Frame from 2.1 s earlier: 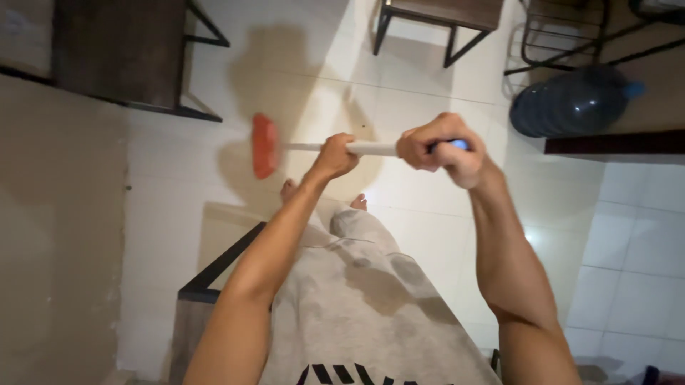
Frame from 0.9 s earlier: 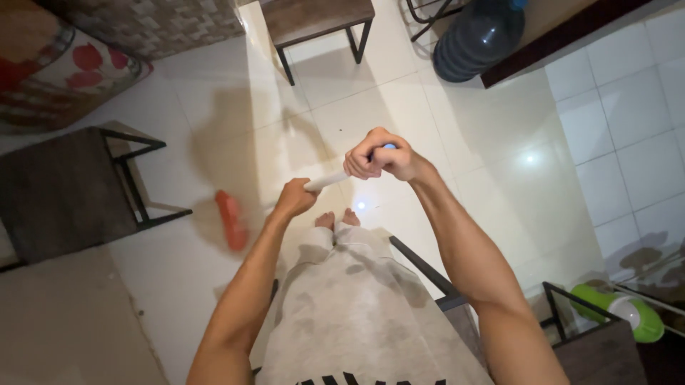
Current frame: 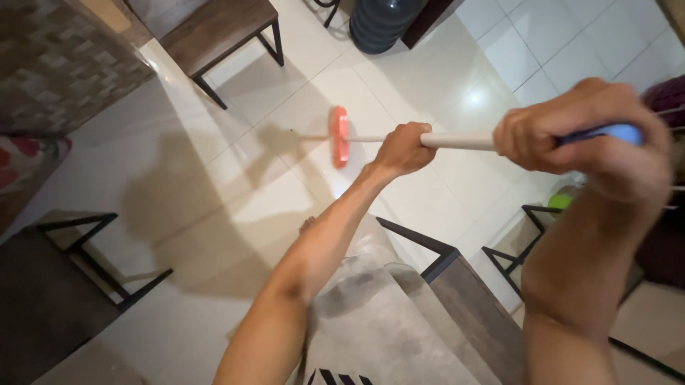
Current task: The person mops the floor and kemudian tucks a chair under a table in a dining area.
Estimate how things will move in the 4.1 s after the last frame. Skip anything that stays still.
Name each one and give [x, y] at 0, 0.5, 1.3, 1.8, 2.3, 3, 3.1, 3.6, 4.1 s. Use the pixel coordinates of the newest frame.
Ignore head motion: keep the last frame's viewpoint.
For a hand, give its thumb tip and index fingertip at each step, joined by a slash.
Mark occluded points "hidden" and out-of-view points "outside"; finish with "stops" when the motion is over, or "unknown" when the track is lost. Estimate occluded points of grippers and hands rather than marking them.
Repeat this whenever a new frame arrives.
red broom with white handle: [405, 139] [344, 143] [547, 44] [490, 73] [541, 70] [598, 8] outside outside outside
left hand: [431, 145]/[428, 148] [354, 150]/[350, 149] [543, 80]/[538, 83] [480, 101]/[468, 102] [516, 99]/[510, 103] [576, 47]/[581, 40] [581, 40]/[588, 34] [576, 27]/[572, 30] outside
right hand: [582, 168]/[589, 168] [480, 92]/[479, 95] outside outside/[684, 30] outside outside outside outside outside

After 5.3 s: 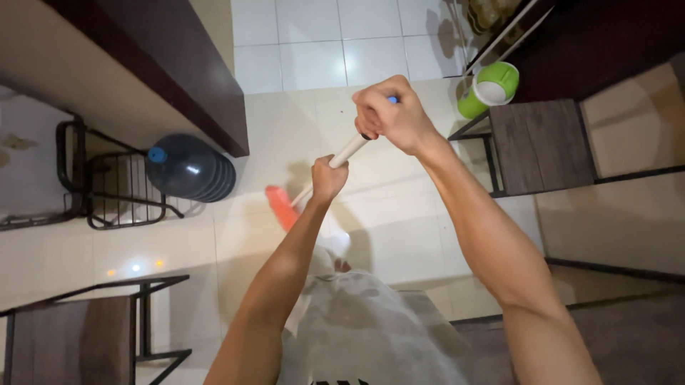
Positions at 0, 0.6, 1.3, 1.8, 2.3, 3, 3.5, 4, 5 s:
red broom with white handle: [330, 168] [289, 59] [344, 40] [423, 163] [433, 215] [360, 127] [372, 113] [333, 104] [474, 169]
left hand: [343, 161]/[343, 162] [327, 71]/[325, 79] [381, 84]/[381, 82] [439, 217]/[444, 211] [437, 259]/[428, 253] [365, 156]/[364, 156] [390, 151]/[398, 150] [355, 136]/[356, 138] [480, 217]/[474, 219]
right hand: [356, 95]/[387, 121] [273, 48]/[294, 46] outside [511, 145]/[494, 162] [512, 242]/[493, 260] [424, 180]/[417, 194] [487, 139]/[476, 174] [435, 79]/[431, 106] [662, 205]/[654, 240]

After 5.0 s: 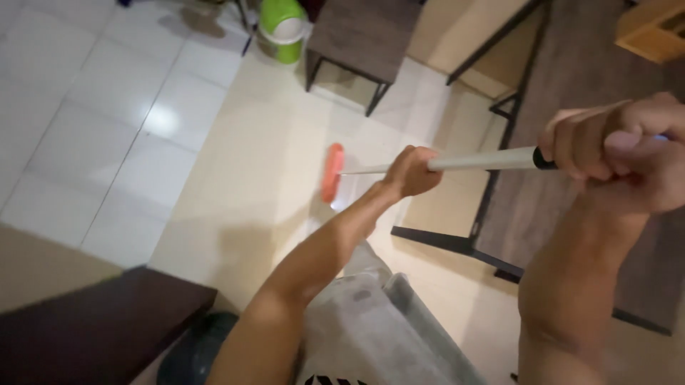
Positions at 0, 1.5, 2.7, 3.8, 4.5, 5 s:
red broom with white handle: [412, 167] [313, 89] outside outside outside outside
left hand: [436, 164]/[434, 169] [317, 114]/[315, 117] [23, 185]/[26, 199] outside/[2, 365] [205, 238]/[224, 240] [288, 69]/[294, 63]
right hand: [615, 138]/[635, 163] [432, 45]/[415, 38] [37, 163]/[34, 163] outside [192, 255]/[201, 255] [275, 108]/[282, 105]

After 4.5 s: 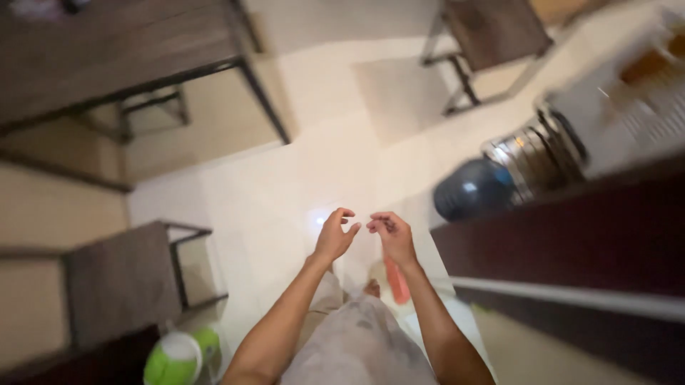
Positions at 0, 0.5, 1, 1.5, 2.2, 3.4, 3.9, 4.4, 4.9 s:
wooden chair with black metal frame: [116, 284] [116, 284] [116, 284] [111, 286] [121, 289] [129, 265] [128, 261] [129, 251] [139, 233]
left hand: [360, 225]/[352, 213] [193, 283]/[185, 283] [6, 354]/outside outside outside outside outside outside outside/[2, 308]
right hand: [376, 221]/[372, 217] [228, 257]/[223, 255] [124, 278]/[121, 277] [67, 274]/[52, 272] [47, 250]/[32, 249] [91, 237]/[83, 235] [88, 254]/[80, 250] [97, 241]/[88, 235] [129, 210]/[119, 206]

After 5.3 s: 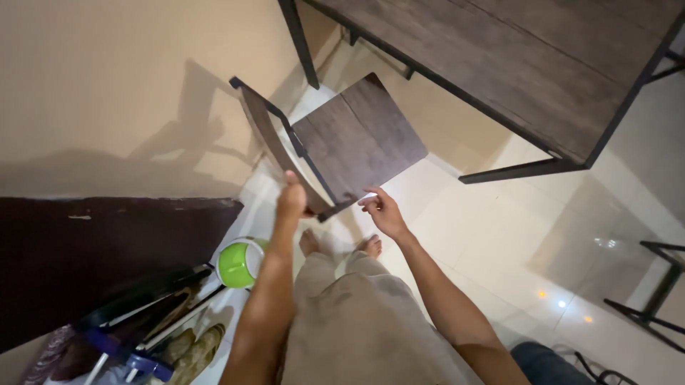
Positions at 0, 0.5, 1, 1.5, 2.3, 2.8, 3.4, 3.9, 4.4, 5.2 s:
wooden chair with black metal frame: [337, 148] [361, 146] [367, 150] [361, 145] [346, 109] [343, 97] [347, 91] [348, 89] stops
left hand: [289, 170]/[301, 192] [339, 177]/[363, 201] [263, 103]/[274, 110] [265, 99]/[267, 105] [242, 36]/[246, 43] [268, 39]/[259, 34] [282, 17]/[279, 16] [284, 7]/[274, 4] [284, 1]/[273, 0] outside
right hand: [367, 202]/[363, 189] [391, 207]/[375, 204] [389, 213]/[383, 201] [384, 201]/[376, 198] [374, 130]/[368, 132] [371, 96]/[364, 97] [390, 74]/[383, 75] [394, 66]/[386, 68] [395, 61]/[388, 63] [400, 50]/[393, 52]

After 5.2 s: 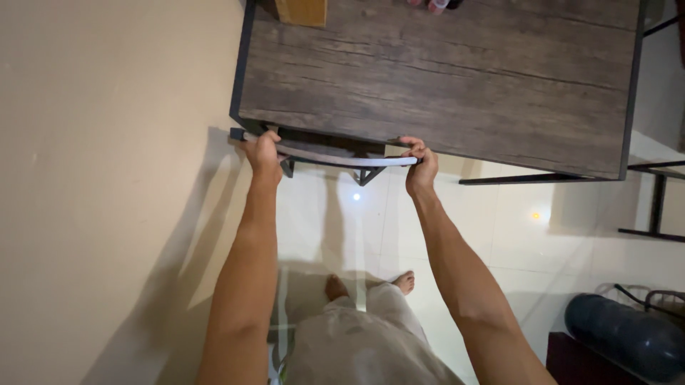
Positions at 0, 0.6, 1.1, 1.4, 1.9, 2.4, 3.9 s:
wooden chair with black metal frame: [332, 153] [326, 140] [300, 139] [300, 139] [300, 139] hidden hidden
left hand: [275, 136]/[251, 130] [289, 129]/[252, 141] [447, 219]/[441, 216] [553, 254]/[540, 254] outside/[664, 299] outside outside
right hand: [420, 152]/[415, 157] [414, 133]/[410, 129] [516, 238]/[503, 224] [609, 302]/[587, 283] outside/[677, 347] outside outside

